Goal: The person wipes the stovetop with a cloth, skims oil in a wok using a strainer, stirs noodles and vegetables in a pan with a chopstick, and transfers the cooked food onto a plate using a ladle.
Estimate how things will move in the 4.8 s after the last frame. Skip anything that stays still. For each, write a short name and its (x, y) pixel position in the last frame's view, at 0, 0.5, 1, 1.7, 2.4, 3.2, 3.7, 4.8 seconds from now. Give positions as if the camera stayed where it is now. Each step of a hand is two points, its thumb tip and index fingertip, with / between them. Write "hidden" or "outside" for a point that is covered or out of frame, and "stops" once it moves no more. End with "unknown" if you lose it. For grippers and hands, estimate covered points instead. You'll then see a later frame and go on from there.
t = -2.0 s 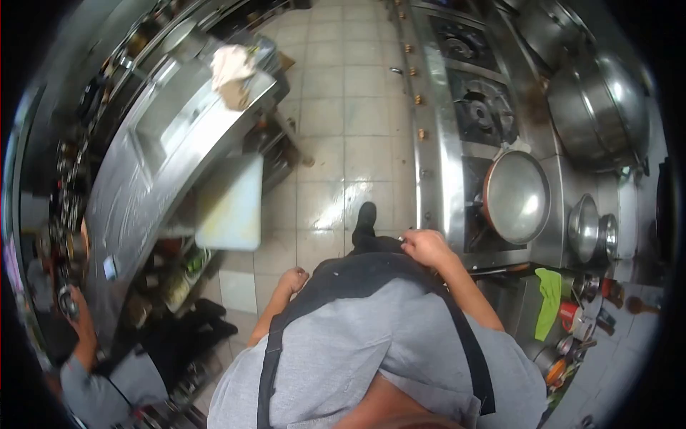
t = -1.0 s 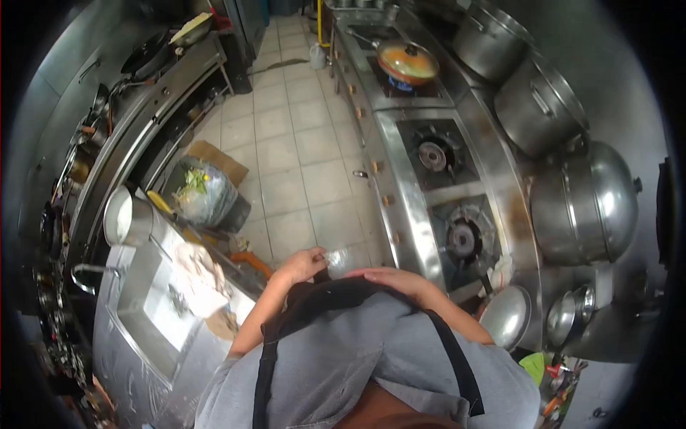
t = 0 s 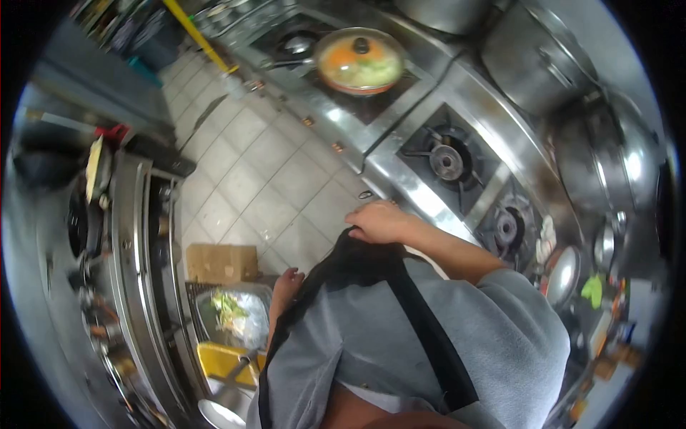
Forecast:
white cloth: (547, 238) (547, 238) (547, 238) (544, 241) (325, 133) (223, 41) outside (253, 6)
left hand: (302, 274)/(297, 270) (297, 255)/(294, 253) (303, 247)/(300, 244) (334, 261)/(325, 259) (276, 191)/(269, 158) (190, 107)/(190, 93) (190, 152)/(189, 157) (175, 87)/(176, 92)
right hand: (355, 236)/(357, 225) (400, 271)/(407, 263) (532, 247)/(533, 245) (549, 232)/(547, 236) (360, 136)/(357, 129) (223, 41)/(228, 39) (239, 7)/(252, 1) (252, 12)/(255, 10)

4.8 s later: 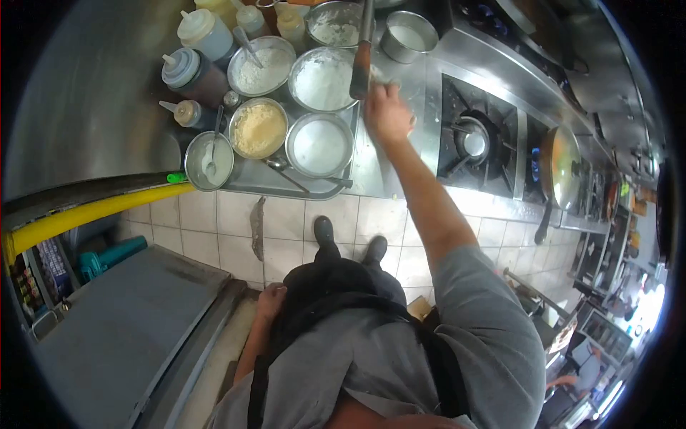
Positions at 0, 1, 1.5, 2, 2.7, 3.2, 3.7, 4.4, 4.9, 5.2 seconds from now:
white cloth: (381, 88) (420, 232) (422, 84) (410, 120) (483, 82) (528, 107) (529, 181) (541, 212) (534, 214) (563, 225)
left hand: (283, 289)/(281, 288) (273, 292)/(272, 290) (262, 310)/(261, 309) (271, 287)/(272, 283) (300, 292)/(295, 292) (297, 282)/(296, 280) (292, 239)/(288, 237) (318, 229)/(312, 226) (350, 236)/(342, 232) (345, 234)/(337, 229)
right hand: (371, 99)/(376, 93) (420, 241)/(424, 232) (401, 92)/(417, 73) (395, 131)/(400, 110) (468, 90)/(466, 75) (524, 115)/(523, 107) (520, 190)/(521, 181) (529, 218)/(538, 212) (525, 226)/(529, 217) (555, 217)/(559, 224)

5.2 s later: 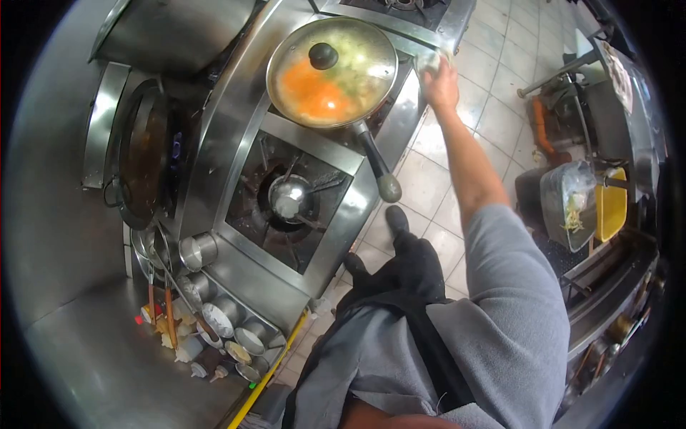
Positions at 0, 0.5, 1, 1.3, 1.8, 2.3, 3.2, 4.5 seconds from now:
white cloth: (434, 62) (341, 255) (270, 290) stops
long steel ladle: (180, 295) (180, 295) (180, 295) (178, 289) (271, 232) (276, 217) (254, 243) (266, 231)
large mesh strainer with light wooden handle: (163, 273) (163, 273) (163, 273) (163, 273) (163, 273) (163, 273) (139, 281) (56, 200)
left hand: (328, 331)/(327, 328) (290, 340)/(292, 326) (240, 381)/(234, 369) (247, 381)/(241, 370) (187, 377)/(180, 370) (178, 360)/(167, 355) (146, 341)/(144, 338) (121, 236)/(117, 228)
right hand: (421, 71)/(438, 60) (309, 297)/(314, 279) (190, 323)/(194, 305) (197, 320)/(199, 314) (331, 301)/(335, 293) (326, 279)/(324, 266) (245, 296)/(243, 290) (130, 302)/(132, 275)

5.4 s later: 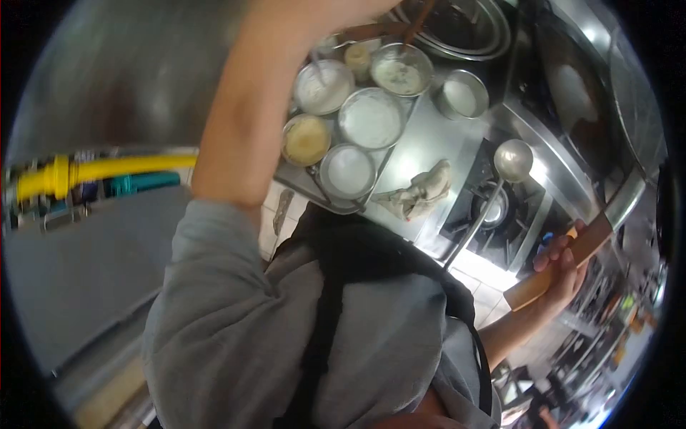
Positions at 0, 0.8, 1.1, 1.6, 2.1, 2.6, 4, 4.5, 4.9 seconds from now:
large mesh strainer with light wooden handle: (632, 161) (613, 154) (605, 113) (579, 40) (459, 10) outside outside (449, 11) (449, 11)
dark mesh skimmer with dark brown handle: (434, 21) (434, 21) (434, 21) outside outside outside (613, 147) (620, 294) (556, 357)
right hand: (569, 249)/(580, 220) (536, 266)/(547, 234) (532, 245)/(541, 213) (516, 159)/(525, 141) (434, 58)/(428, 59) outside (540, 227)/(546, 211) (530, 319)/(542, 307) (475, 373)/(485, 364)

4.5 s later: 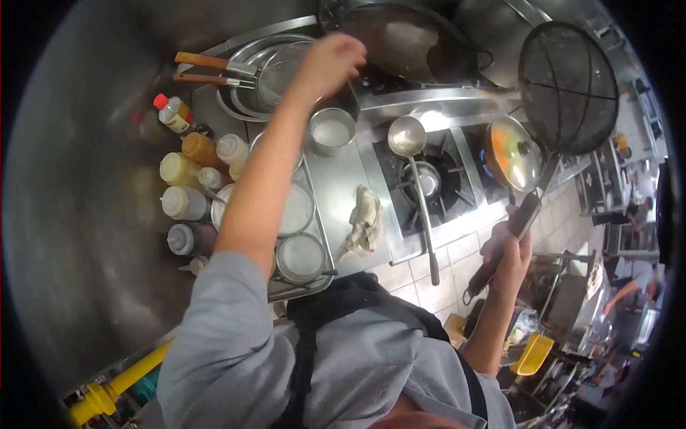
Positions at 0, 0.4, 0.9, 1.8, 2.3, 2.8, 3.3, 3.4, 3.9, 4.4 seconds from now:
white cloth: (363, 223) (365, 229) (353, 195) stops
long steel ladle: (419, 196) (419, 196) (413, 197) (402, 180) (416, 188) (411, 188) stops
dark mesh skimmer with dark brown handle: (560, 129) (569, 221) (584, 291) (604, 211) (507, 37) (444, 29) (416, 32) (414, 35) (422, 40) (479, 36)
left hand: (360, 51)/(361, 50) (370, 222)/(373, 212) (448, 268)/(433, 276) (373, 240)/(365, 230) (389, 262)/(383, 247) (354, 263)/(347, 246) (358, 269)/(351, 254) (359, 269)/(353, 253) (366, 267)/(361, 252) (364, 266)/(360, 251)
right hand: (506, 227)/(509, 210) (519, 294)/(520, 282) (533, 338)/(535, 329) (559, 285)/(562, 271) (523, 97)/(521, 85) (450, 63)/(448, 66) (433, 68)/(432, 74) (435, 69)/(434, 73) (457, 83)/(451, 82) (499, 77)/(498, 74)

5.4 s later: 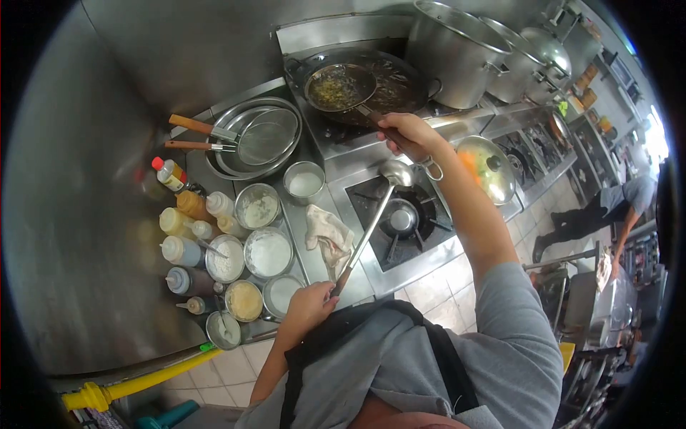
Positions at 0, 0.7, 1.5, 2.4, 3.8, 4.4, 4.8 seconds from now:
dark mesh skimmer with dark brown handle: (352, 97) (418, 64) (368, 104) (407, 52) (347, 93) (417, 56) (394, 80)
right hand: (382, 121)/(380, 126) (439, 104)/(441, 99) (405, 131)/(403, 134) (426, 95)/(426, 87) (376, 116)/(373, 121) (439, 101)/(439, 96) (415, 112)/(416, 118)

